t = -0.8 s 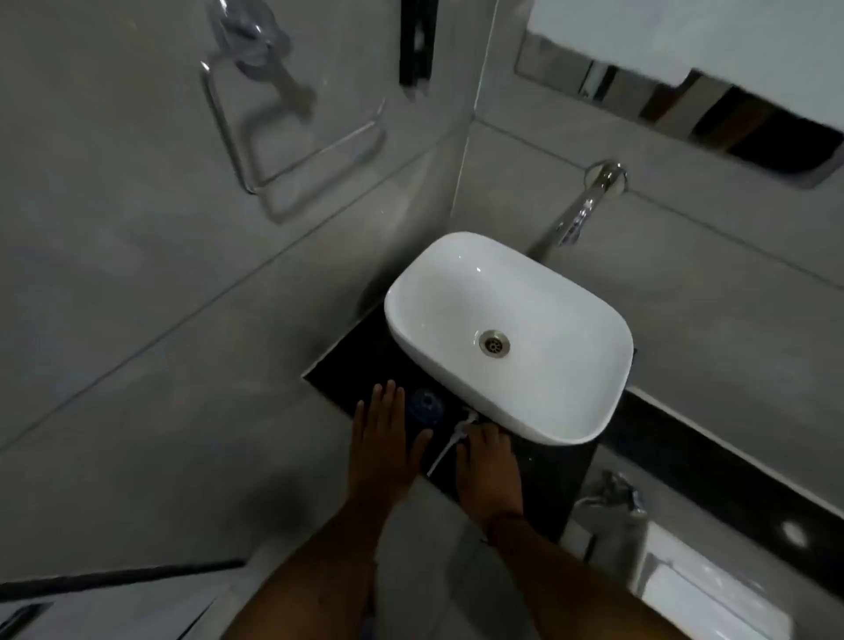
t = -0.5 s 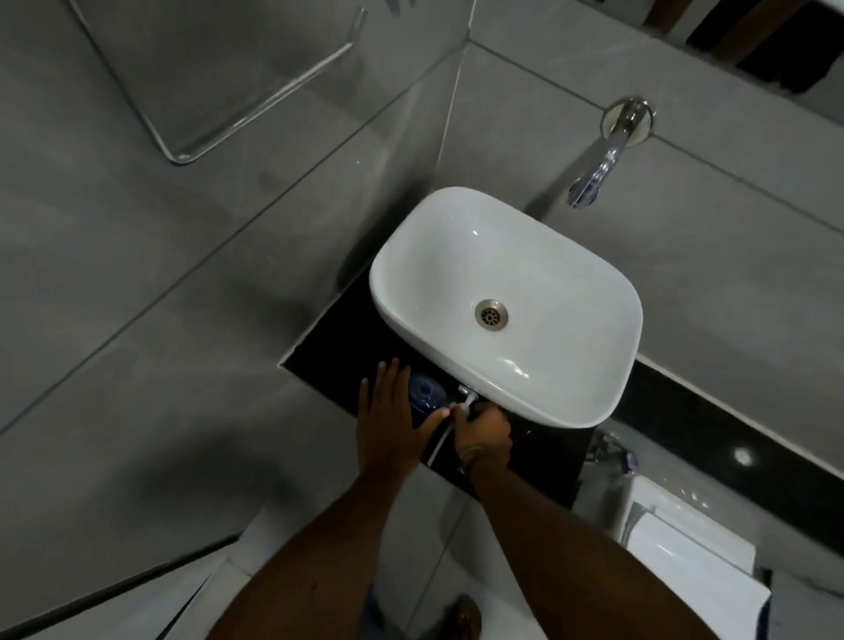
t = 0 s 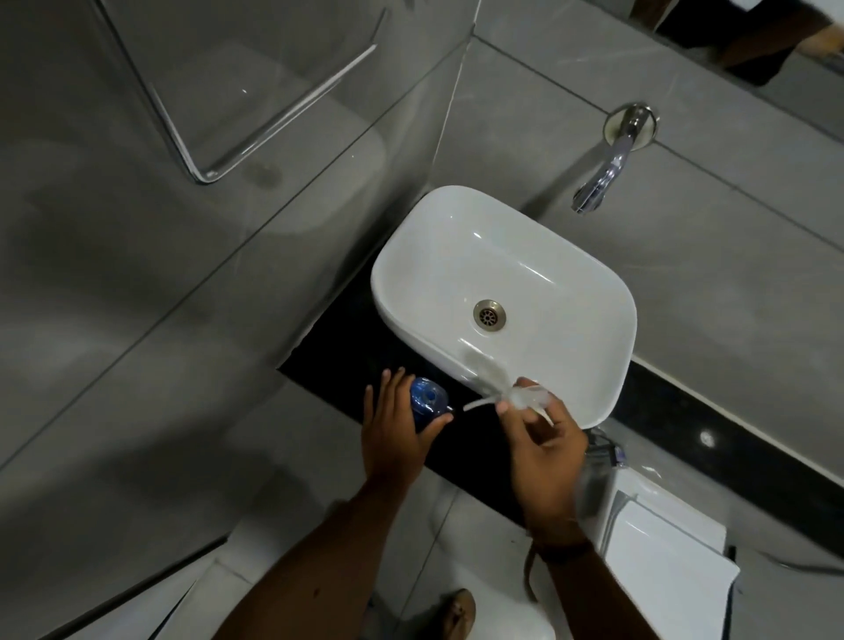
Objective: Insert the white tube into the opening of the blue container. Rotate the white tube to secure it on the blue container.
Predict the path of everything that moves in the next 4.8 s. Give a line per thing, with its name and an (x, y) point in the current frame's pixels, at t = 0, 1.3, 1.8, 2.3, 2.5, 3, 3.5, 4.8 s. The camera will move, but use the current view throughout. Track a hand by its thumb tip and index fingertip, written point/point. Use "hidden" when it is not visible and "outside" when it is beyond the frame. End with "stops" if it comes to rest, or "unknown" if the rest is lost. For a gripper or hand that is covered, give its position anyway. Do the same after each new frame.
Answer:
white pump tube: (520, 399) (435, 395) stops
left hand: (448, 412)/(408, 377) (424, 408)/(407, 380) (424, 415)/(406, 379) (425, 414)/(407, 379) (419, 407)/(407, 379) (422, 414)/(407, 379) (426, 415)/(407, 378) (418, 421)/(407, 377)
right hand: (502, 409)/(513, 391) (422, 421)/(449, 409) (424, 419)/(445, 399) (420, 401)/(428, 386) (416, 398)/(430, 390) (409, 401)/(422, 391) (419, 400)/(426, 387) (418, 420)/(444, 380)

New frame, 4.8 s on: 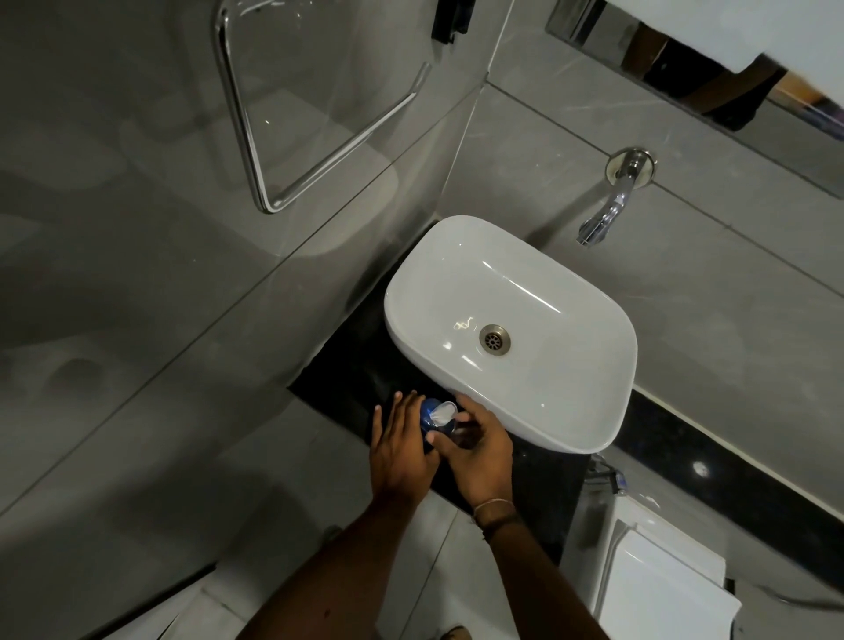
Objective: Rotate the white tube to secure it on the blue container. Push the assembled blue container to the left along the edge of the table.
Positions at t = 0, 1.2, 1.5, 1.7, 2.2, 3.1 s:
blue container: (435, 420) (433, 424) (435, 424) (437, 424) (438, 425) (346, 360)
white pump tube: (443, 413) (442, 417) (443, 418) (443, 415) (444, 414) (348, 347)
left hand: (427, 443)/(416, 398) (456, 437)/(417, 398) (455, 439)/(419, 399) (455, 440)/(419, 401) (455, 443)/(421, 397) (362, 371)/(328, 340)
right hand: (429, 441)/(454, 401) (448, 420)/(421, 408) (445, 421)/(423, 410) (460, 417)/(440, 391) (459, 437)/(447, 426) (362, 359)/(351, 362)

